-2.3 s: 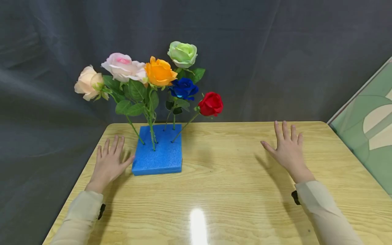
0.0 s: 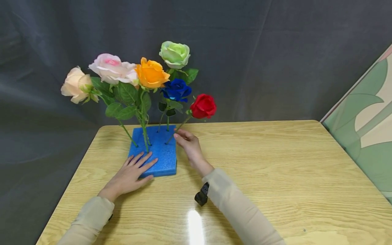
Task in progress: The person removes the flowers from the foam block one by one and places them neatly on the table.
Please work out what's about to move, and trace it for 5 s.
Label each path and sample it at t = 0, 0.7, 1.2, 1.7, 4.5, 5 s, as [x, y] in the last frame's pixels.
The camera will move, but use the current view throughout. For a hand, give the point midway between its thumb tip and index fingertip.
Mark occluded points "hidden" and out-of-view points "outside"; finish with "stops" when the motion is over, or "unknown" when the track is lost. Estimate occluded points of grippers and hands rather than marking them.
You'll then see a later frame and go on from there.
red rose: [203, 107] [218, 109] [237, 72] [260, 67] hidden [308, 128]
right hand: [179, 133] [187, 129] [212, 119] [242, 120] unknown

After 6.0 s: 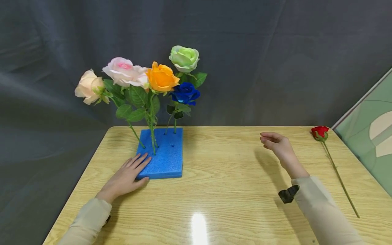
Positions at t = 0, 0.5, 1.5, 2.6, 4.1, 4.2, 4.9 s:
left hand: [155, 168] [157, 167] [160, 170] [158, 172] [163, 176] [163, 176] unknown
right hand: [267, 137] [241, 134] [203, 136] [184, 143] [173, 146] [172, 146] [168, 145]

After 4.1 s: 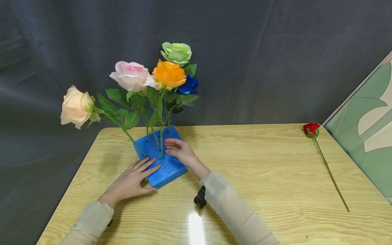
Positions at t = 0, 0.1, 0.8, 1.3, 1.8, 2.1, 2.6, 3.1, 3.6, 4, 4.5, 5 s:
orange rose: [169, 75] [169, 75] [172, 77] [185, 79] [190, 80] [193, 80] [202, 80] [234, 69] [251, 73] [263, 77] [270, 80] [273, 84]
right hand: [170, 145] [169, 145] [165, 145] [169, 141] [171, 139] [172, 139] [176, 137] [199, 125] [220, 123] [237, 125] [258, 128] [278, 134]

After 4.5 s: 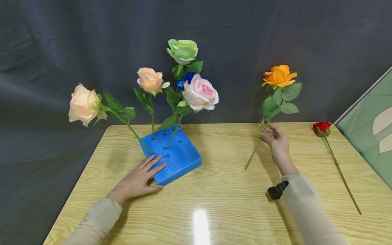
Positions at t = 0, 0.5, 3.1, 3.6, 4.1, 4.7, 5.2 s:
orange rose: [280, 77] [283, 82] [302, 124] stops
right hand: [266, 127] [287, 133] [328, 161] unknown

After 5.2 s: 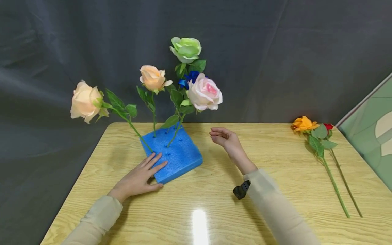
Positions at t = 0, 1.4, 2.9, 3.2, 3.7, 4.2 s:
pale pink rose: [205, 93] [205, 93] [217, 97] [239, 74] [261, 67] [274, 64]
right hand: [216, 133] [182, 134] [184, 129] [194, 121] [218, 117] [241, 120]

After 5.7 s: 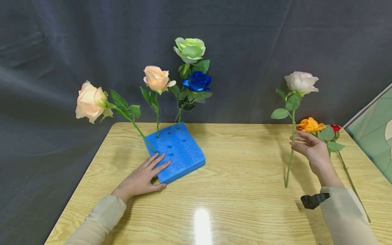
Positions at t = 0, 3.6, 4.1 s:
pale pink rose: [301, 84] [291, 124] [291, 124]
right hand: [297, 137] [299, 147] [273, 139]

